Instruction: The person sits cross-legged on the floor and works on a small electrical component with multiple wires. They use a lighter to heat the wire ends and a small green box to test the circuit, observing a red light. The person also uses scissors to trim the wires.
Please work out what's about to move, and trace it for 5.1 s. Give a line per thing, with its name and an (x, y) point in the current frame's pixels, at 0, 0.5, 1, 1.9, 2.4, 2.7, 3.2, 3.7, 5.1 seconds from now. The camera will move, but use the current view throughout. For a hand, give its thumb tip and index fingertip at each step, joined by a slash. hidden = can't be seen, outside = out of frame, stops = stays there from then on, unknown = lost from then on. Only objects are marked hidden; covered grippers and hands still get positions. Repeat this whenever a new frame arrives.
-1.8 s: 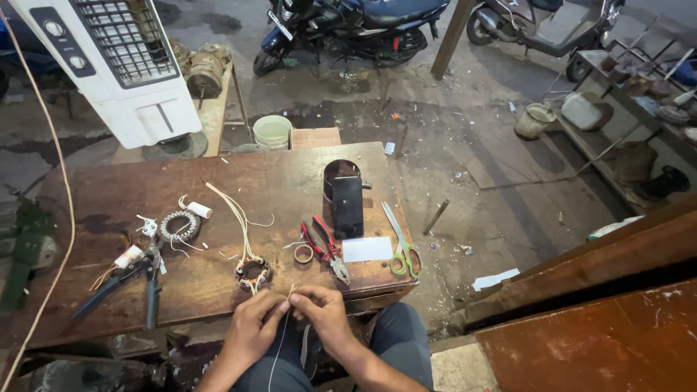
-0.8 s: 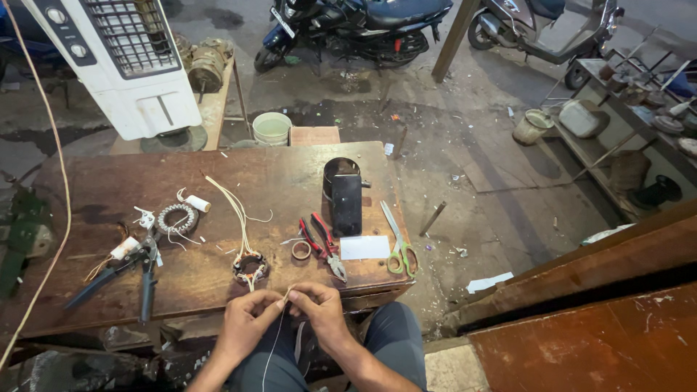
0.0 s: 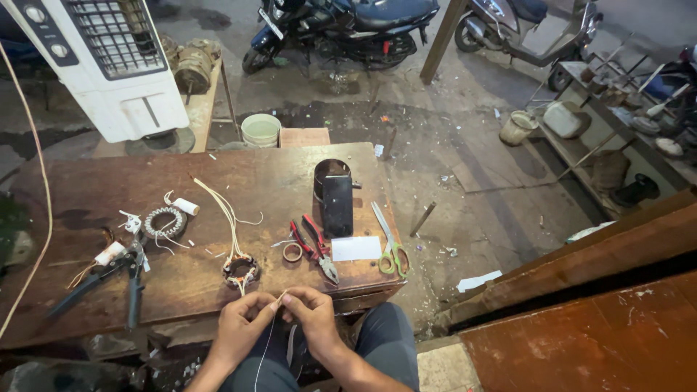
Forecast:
left hand: (274, 304)/(276, 304) (275, 312)/(277, 311) (275, 294)/(276, 295) (289, 296)/(287, 298) (288, 301)/(285, 298) (293, 296)/(295, 294) stops
right hand: (286, 298)/(283, 295) (285, 303)/(281, 301) (299, 291)/(297, 294) (304, 287)/(301, 283) (306, 290)/(302, 288) (311, 287)/(301, 288) (303, 292)/(296, 289) (304, 290)/(299, 288) (313, 281)/(310, 286)

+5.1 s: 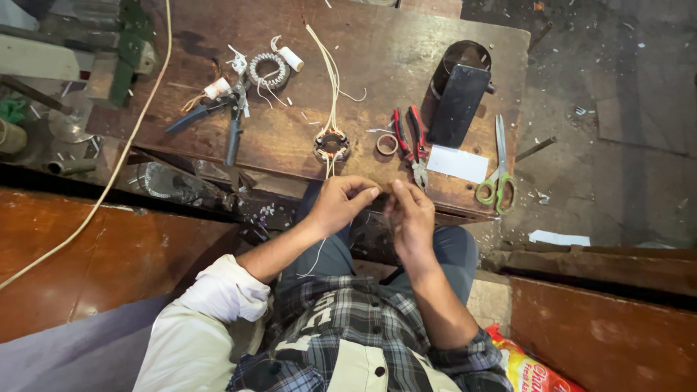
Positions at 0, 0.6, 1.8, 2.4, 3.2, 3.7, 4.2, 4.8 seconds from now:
left hand: (376, 192)/(378, 191) (370, 189)/(374, 196) (373, 197)/(380, 196) (369, 190)/(379, 187) (372, 195)/(378, 195) (372, 196)/(372, 184) (367, 209)/(389, 184) (365, 209)/(390, 184)
right hand: (397, 184)/(391, 188) (389, 191)/(391, 182) (387, 197)/(391, 184) (375, 197)/(387, 172) (379, 198)/(381, 182) (380, 204)/(379, 188) (385, 206)/(382, 194) (385, 208)/(381, 201)

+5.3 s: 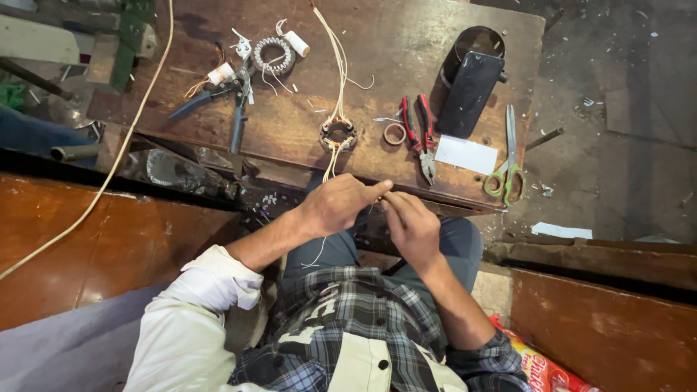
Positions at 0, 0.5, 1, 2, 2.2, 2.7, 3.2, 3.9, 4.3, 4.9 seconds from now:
left hand: (361, 205)/(387, 179) (371, 207)/(382, 181) (291, 123)/(278, 99) (292, 122)/(283, 105) (294, 123)/(285, 107) (298, 124)/(290, 106) unknown
right hand: (387, 203)/(389, 192) (382, 210)/(388, 189) (468, 187)/(491, 162) (509, 172)/(516, 167) (506, 177)/(511, 172) (502, 169)/(506, 162) (502, 164)/(504, 154) stops

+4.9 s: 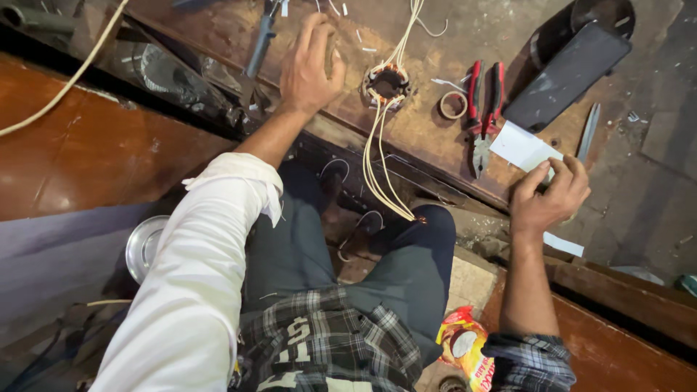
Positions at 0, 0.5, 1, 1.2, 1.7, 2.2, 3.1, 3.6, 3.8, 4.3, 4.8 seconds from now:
wooden desk drawer: (436, 185) (436, 185) (436, 185) (436, 185) (436, 185) (436, 185) (443, 189) (444, 190) (437, 198) (426, 197) (426, 197)
left hand: (334, 57)/(330, 31) (337, 57)/(333, 31) (334, 54)/(332, 30) (333, 50)/(331, 26) (332, 52)/(330, 29) (328, 49)/(324, 29) (332, 50)/(327, 31) (323, 38)/(314, 16) (329, 50)/(322, 36) (329, 52)/(323, 39) (325, 57)/(320, 48)
right hand: (545, 169)/(552, 162) (543, 168)/(550, 161) (543, 162)/(551, 158) (545, 158)/(553, 153) (541, 157)/(549, 148) (415, 92)/(415, 79) (422, 209)/(427, 192) (421, 227)/(424, 221) (457, 225)/(458, 223) (452, 217)/(495, 194) (457, 213)/(499, 184)

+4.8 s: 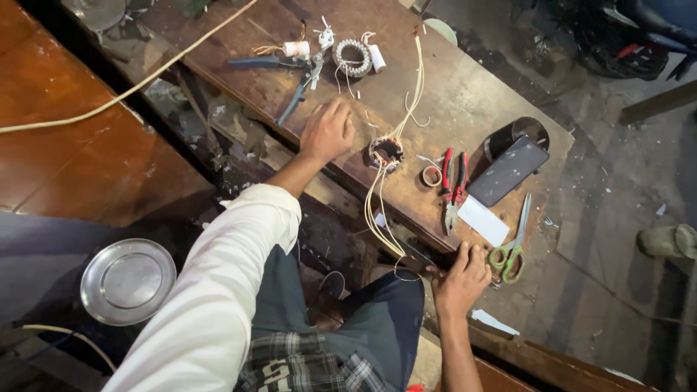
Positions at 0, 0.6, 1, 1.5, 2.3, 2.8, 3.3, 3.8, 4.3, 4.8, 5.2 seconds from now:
wooden desk drawer: (409, 245) (409, 245) (409, 245) (409, 245) (420, 254) (422, 261) (415, 272) stops
crumpled brown rag: hidden hidden hidden hidden hidden hidden (393, 272) (429, 269) (424, 249) (396, 228) (396, 228)
left hand: (348, 122)/(346, 114) (353, 117)/(350, 107) (339, 206)/(332, 183) (263, 237)/(250, 228) (323, 243)/(307, 218) (319, 242)/(311, 222) (319, 244)/(314, 230) (320, 246)/(316, 233) stops
right hand: (429, 268)/(467, 244) (434, 259)/(470, 243) (439, 256)/(472, 243) (439, 257)/(477, 245) (431, 247)/(447, 250) (431, 263)/(430, 289) (402, 272)/(406, 256) (436, 272)/(432, 264) (421, 253)/(423, 247) (402, 299)/(410, 285) (394, 297)/(397, 288)

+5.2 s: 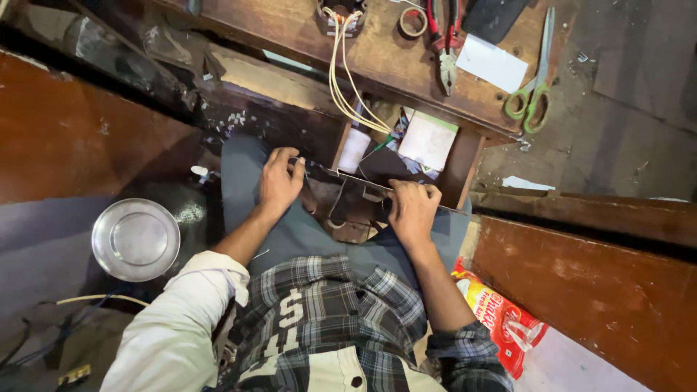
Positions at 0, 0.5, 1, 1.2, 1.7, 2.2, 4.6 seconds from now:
right hand: (391, 192)/(391, 181) (389, 192)/(390, 183) (391, 146)/(422, 131) (394, 147)/(435, 108) (420, 162)/(435, 153) (421, 156)/(436, 141) unknown

